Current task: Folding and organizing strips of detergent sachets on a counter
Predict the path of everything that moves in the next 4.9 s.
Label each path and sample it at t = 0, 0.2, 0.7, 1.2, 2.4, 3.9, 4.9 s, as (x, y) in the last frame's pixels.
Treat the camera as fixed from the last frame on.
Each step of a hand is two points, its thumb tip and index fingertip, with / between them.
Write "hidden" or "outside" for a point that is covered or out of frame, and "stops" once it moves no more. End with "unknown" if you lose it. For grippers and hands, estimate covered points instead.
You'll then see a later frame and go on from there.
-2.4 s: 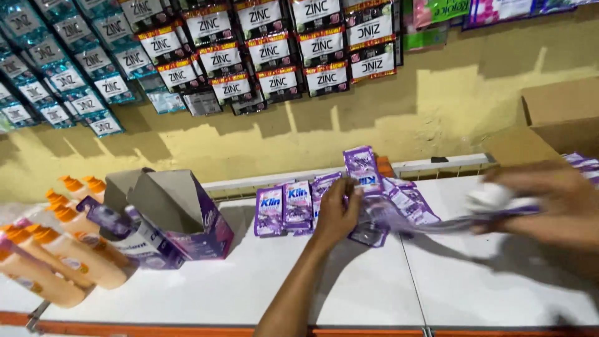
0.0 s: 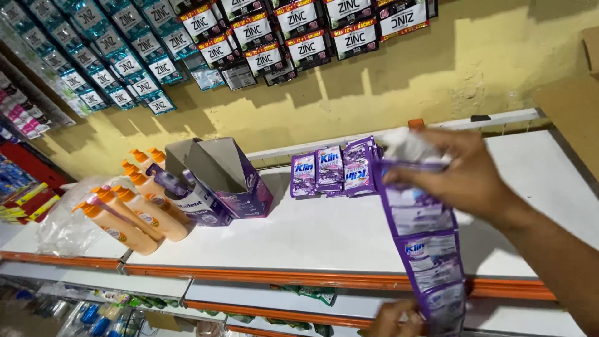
long purple detergent sachet strip: (427, 245) (422, 234) (429, 203) (430, 209) (423, 227) (417, 218) (414, 208)
crumpled white wiping tissue: (408, 146) (416, 115) (437, 119) (422, 162) (423, 180) (409, 174) (401, 163)
left hand: (423, 308)/(436, 305) (432, 237)/(415, 202) (446, 164)/(444, 164) (431, 181)/(429, 165) (408, 171)/(417, 167) (396, 160)/(402, 150) (386, 147)/(399, 157)
right hand: (391, 175)/(392, 161) (389, 148)/(398, 129) (434, 124)/(438, 123) (427, 170)/(418, 152) (428, 186)/(417, 179) (423, 185)/(407, 183) (412, 169)/(408, 172)

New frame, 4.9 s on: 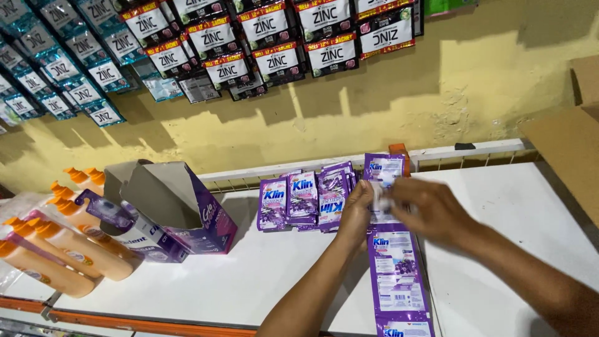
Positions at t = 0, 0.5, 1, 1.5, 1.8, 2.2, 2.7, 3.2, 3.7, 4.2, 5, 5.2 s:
long purple detergent sachet strip: (394, 248) (405, 258) (401, 261) (401, 259) (401, 259) (390, 271) (383, 237) (385, 246) (418, 255) (392, 254) (399, 257) (398, 258)
crumpled white wiping tissue: (380, 198) (397, 197) (396, 203) (394, 185) (394, 216) (379, 251) (366, 264) (378, 209) (410, 168) (382, 218) (401, 191) (392, 210)
left hand: (364, 178)/(377, 189) (386, 188)/(402, 193) (379, 194)/(395, 188) (382, 192)/(396, 190) (380, 193)/(391, 201) (368, 188)/(376, 197) (361, 184)/(368, 195) (355, 174)/(369, 173) (395, 190)/(414, 205) (373, 186)/(384, 187) (375, 191)/(379, 186) (378, 194)/(393, 192)
right hand: (392, 205)/(387, 208) (407, 208)/(398, 199) (407, 210)/(397, 212) (408, 197)/(407, 196) (407, 216)/(400, 214) (393, 252)/(389, 257) (385, 264)/(369, 261) (392, 220)/(386, 204) (417, 181)/(408, 169) (402, 219)/(385, 214) (409, 199)/(404, 192) (404, 219)/(401, 216)

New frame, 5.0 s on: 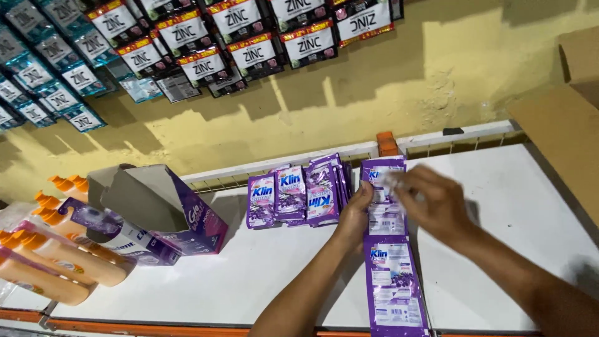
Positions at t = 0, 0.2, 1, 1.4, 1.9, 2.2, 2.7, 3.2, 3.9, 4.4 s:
long purple detergent sachet strip: (390, 248) (389, 249) (389, 251) (383, 263) (388, 255) (394, 250) (391, 250) (390, 249) (379, 241) (391, 238)
crumpled white wiping tissue: (388, 182) (381, 201) (387, 196) (370, 248) (376, 229) (394, 172) (394, 178) (390, 179) (380, 225) (377, 146)
left hand: (363, 183)/(368, 178) (366, 186)/(382, 183) (370, 190)/(382, 186) (363, 187)/(374, 184) (363, 189)/(378, 191) (377, 185)/(398, 192) (371, 183)/(391, 184) (367, 184)/(384, 184) (349, 172)/(354, 170) (366, 175)/(381, 195)
right hand: (397, 190)/(392, 183) (393, 210)/(390, 207) (396, 201)/(393, 195) (380, 248)/(375, 251) (383, 232)/(380, 236) (407, 177)/(404, 174) (405, 184)/(401, 178) (405, 183)/(399, 177) (379, 230)/(374, 213) (380, 154)/(378, 139)

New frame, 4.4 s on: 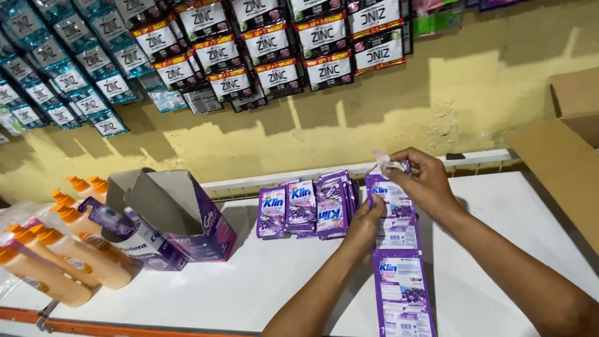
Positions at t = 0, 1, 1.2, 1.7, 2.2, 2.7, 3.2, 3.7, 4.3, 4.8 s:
long purple detergent sachet strip: (398, 251) (390, 262) (397, 268) (400, 267) (396, 260) (395, 265) (399, 261) (397, 255) (387, 256) (384, 263)
crumpled white wiping tissue: (386, 165) (377, 230) (392, 187) (396, 186) (392, 188) (391, 200) (401, 175) (387, 167) (374, 237) (368, 235)
left hand: (376, 190)/(390, 209) (369, 194)/(372, 193) (377, 196)/(396, 205) (381, 199)/(403, 212) (376, 193)/(393, 199) (368, 193)/(375, 189) (385, 195)/(391, 188) (373, 190)/(384, 190) (362, 182)/(372, 184) (358, 185)/(372, 189)
right hand: (388, 172)/(386, 158) (389, 229)/(379, 230) (405, 190)/(401, 188) (407, 190)/(402, 182) (403, 192)/(400, 192) (399, 201)/(394, 195) (408, 180)/(404, 175) (397, 170)/(397, 173) (381, 235)/(371, 238) (370, 240)/(363, 238)

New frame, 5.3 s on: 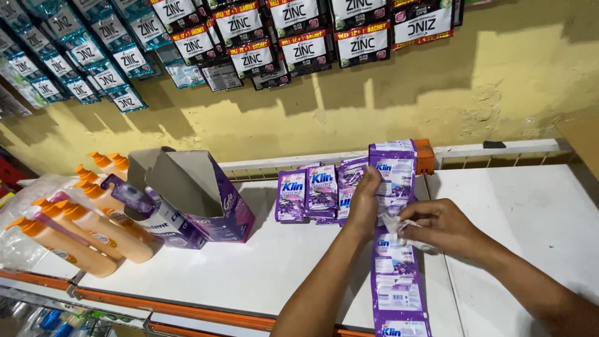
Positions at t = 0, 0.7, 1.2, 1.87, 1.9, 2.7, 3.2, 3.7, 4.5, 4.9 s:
long purple detergent sachet strip: (395, 245) (437, 240) (426, 247) (422, 246) (422, 245) (402, 239) (404, 241) (400, 240) (415, 248) (409, 241)
crumpled white wiping tissue: (397, 227) (435, 171) (439, 162) (417, 178) (411, 184) (397, 205) (400, 202) (398, 197) (425, 158) (399, 181)
left hand: (370, 166)/(374, 165) (434, 202)/(435, 216) (419, 199)/(416, 187) (415, 189)/(410, 185) (413, 187)/(408, 185) (393, 185)/(396, 176) (390, 186)/(391, 178) (382, 182)/(396, 180) (405, 194)/(413, 192) (396, 184)/(402, 182)
right hand: (401, 236)/(397, 224) (439, 178)/(442, 168) (445, 174)/(448, 166) (428, 196)/(426, 189) (424, 201)/(423, 194) (404, 210)/(398, 208) (405, 211)/(404, 214) (405, 207)/(410, 217) (441, 177)/(438, 172) (418, 194)/(421, 201)

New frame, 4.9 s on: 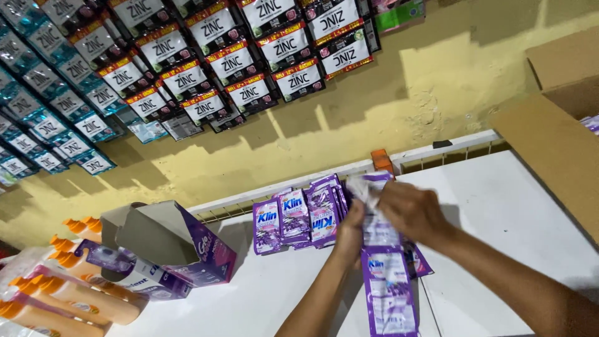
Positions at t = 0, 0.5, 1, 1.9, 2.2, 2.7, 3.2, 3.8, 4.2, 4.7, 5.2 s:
long purple detergent sachet strip: (384, 248) (374, 253) (374, 252) (401, 247) (378, 252) (378, 253) (379, 253) (379, 256) (380, 258) (386, 252) (380, 251)
crumpled white wiping tissue: (363, 192) (358, 216) (358, 218) (384, 170) (362, 224) (363, 225) (364, 230) (362, 238) (372, 239) (370, 214) (367, 218)
left hand: (360, 196)/(369, 192) (347, 185)/(359, 186) (337, 198)/(351, 194) (385, 210)/(390, 224) (355, 196)/(364, 196) (353, 195)/(367, 194) (350, 200)/(364, 199) (350, 197)/(358, 195) (354, 194)/(362, 190) (355, 201)/(372, 197) (354, 195)/(369, 193)
right hand: (382, 201)/(387, 207) (366, 223)/(368, 230) (370, 230)/(363, 217) (405, 178)/(400, 171) (380, 232)/(362, 234) (379, 237)/(366, 237) (381, 238)/(370, 240) (377, 237)/(362, 244) (387, 237)/(368, 242) (384, 221)/(377, 228) (380, 222)/(372, 229)

